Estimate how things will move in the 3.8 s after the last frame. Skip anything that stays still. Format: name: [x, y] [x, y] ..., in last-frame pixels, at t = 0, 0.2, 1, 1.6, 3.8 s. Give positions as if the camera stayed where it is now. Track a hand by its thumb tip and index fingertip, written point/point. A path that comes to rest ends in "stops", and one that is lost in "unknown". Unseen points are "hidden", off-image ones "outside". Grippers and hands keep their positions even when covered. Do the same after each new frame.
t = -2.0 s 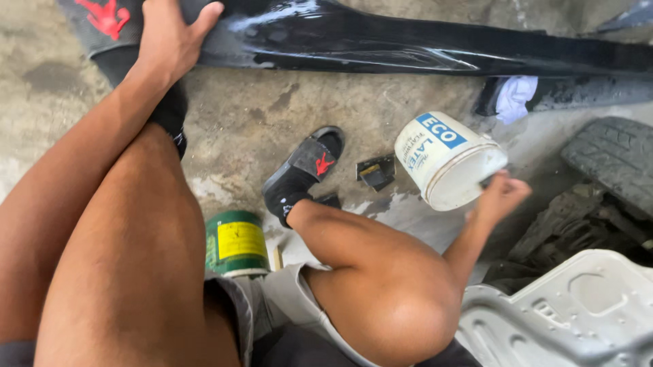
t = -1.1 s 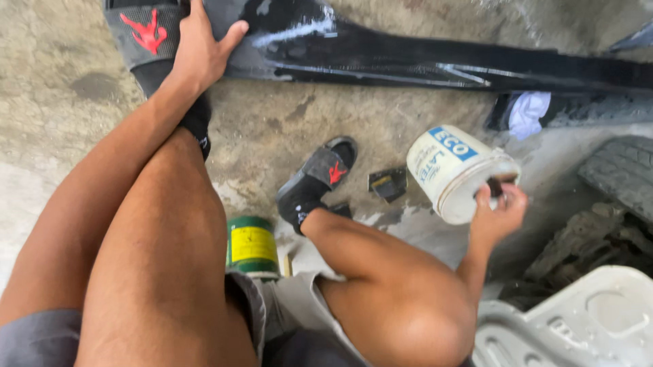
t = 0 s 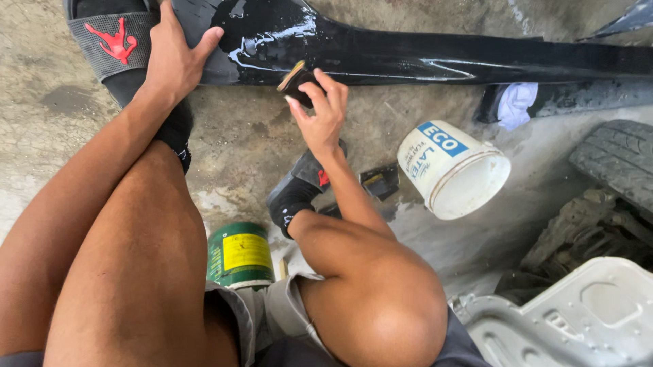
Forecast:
black and tan sanding block: [299, 85] [404, 73] [471, 86] [401, 90] [387, 95]
long black car body panel: [428, 58] [427, 56] [422, 57] [413, 59] [410, 60]
right hand: [295, 100]/[306, 88] [392, 85]/[407, 80] [489, 73]/[481, 81] [425, 79]/[413, 78] [379, 108]/[383, 96]

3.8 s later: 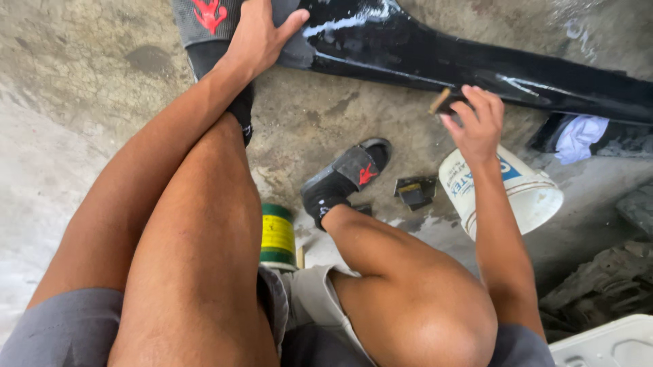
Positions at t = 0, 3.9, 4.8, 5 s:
black and tan sanding block: [449, 103] [353, 78] [510, 110] [478, 99]
long black car body panel: [485, 71] [486, 69] [502, 73] [499, 69]
right hand: [436, 115]/[445, 104] [359, 98]/[364, 67] [484, 108]/[522, 94] [454, 99]/[496, 94]

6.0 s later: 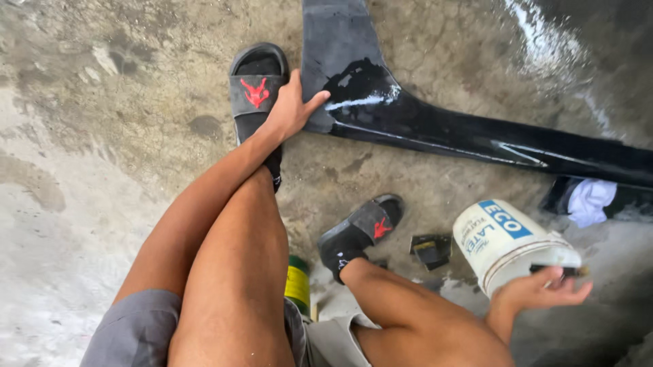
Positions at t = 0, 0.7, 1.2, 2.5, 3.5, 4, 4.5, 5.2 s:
black and tan sanding block: [558, 272] [521, 254] [436, 139] [355, 131] [530, 252] [464, 223] [426, 190] [355, 128]
long black car body panel: [485, 139] [477, 136] [493, 141] [469, 140] [474, 141] [476, 136] [472, 141] [470, 144]
white ECO latex bucket: [510, 250] [510, 250] [510, 250] [510, 250] [481, 242] [412, 214] [392, 216] [392, 216]
left hand: [327, 93]/[307, 73] [331, 87]/[310, 71] [329, 69]/[327, 68] [334, 55]/[350, 59] [336, 53]/[352, 54] stops
right hand: [547, 265]/[583, 271] [531, 241]/[540, 237] [429, 160]/[441, 133] [353, 144]/[357, 122] [546, 233]/[527, 219] [472, 211]/[461, 197] [440, 197]/[453, 185] [356, 147]/[356, 126]

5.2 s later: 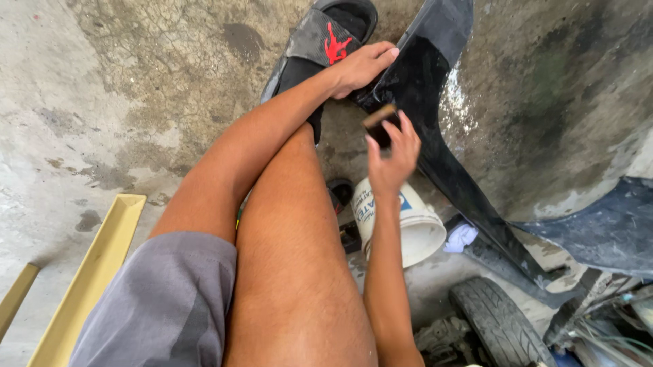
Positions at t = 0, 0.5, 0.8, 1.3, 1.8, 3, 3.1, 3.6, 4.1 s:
black and tan sanding block: [383, 124] [394, 138] [397, 134] [370, 110] [364, 99] [379, 119] [413, 156] [385, 107] [438, 167]
long black car body panel: [454, 183] [459, 188] [462, 185] [460, 183] [459, 183] [463, 189] [462, 189] [459, 185] [444, 156]
left hand: [401, 49]/[406, 57] [402, 50]/[407, 59] [398, 52]/[403, 61] [395, 52]/[396, 62] [397, 53]/[397, 62] [399, 56]/[398, 63] [400, 57]/[399, 65] [401, 51]/[401, 60] [406, 46]/[409, 41]
right hand: [371, 139]/[387, 125] [380, 144]/[392, 136] [385, 147]/[397, 136] [363, 131]/[376, 111] [360, 127]/[370, 105] [374, 139]/[386, 118] [397, 162]/[413, 145] [379, 126]/[394, 102] [420, 156]/[436, 149]

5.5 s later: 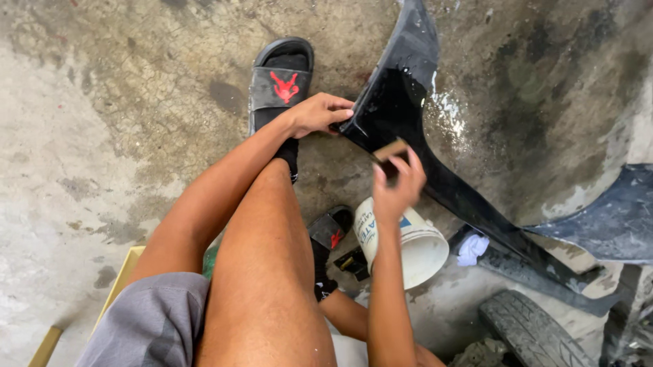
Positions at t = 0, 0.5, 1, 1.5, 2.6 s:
black and tan sanding block: [393, 159] [400, 166] [406, 169] [401, 166] [387, 151]
left hand: [350, 111]/[360, 111] [357, 103]/[357, 121] [345, 75]/[355, 110] [339, 68]/[358, 110] [334, 63]/[363, 105]

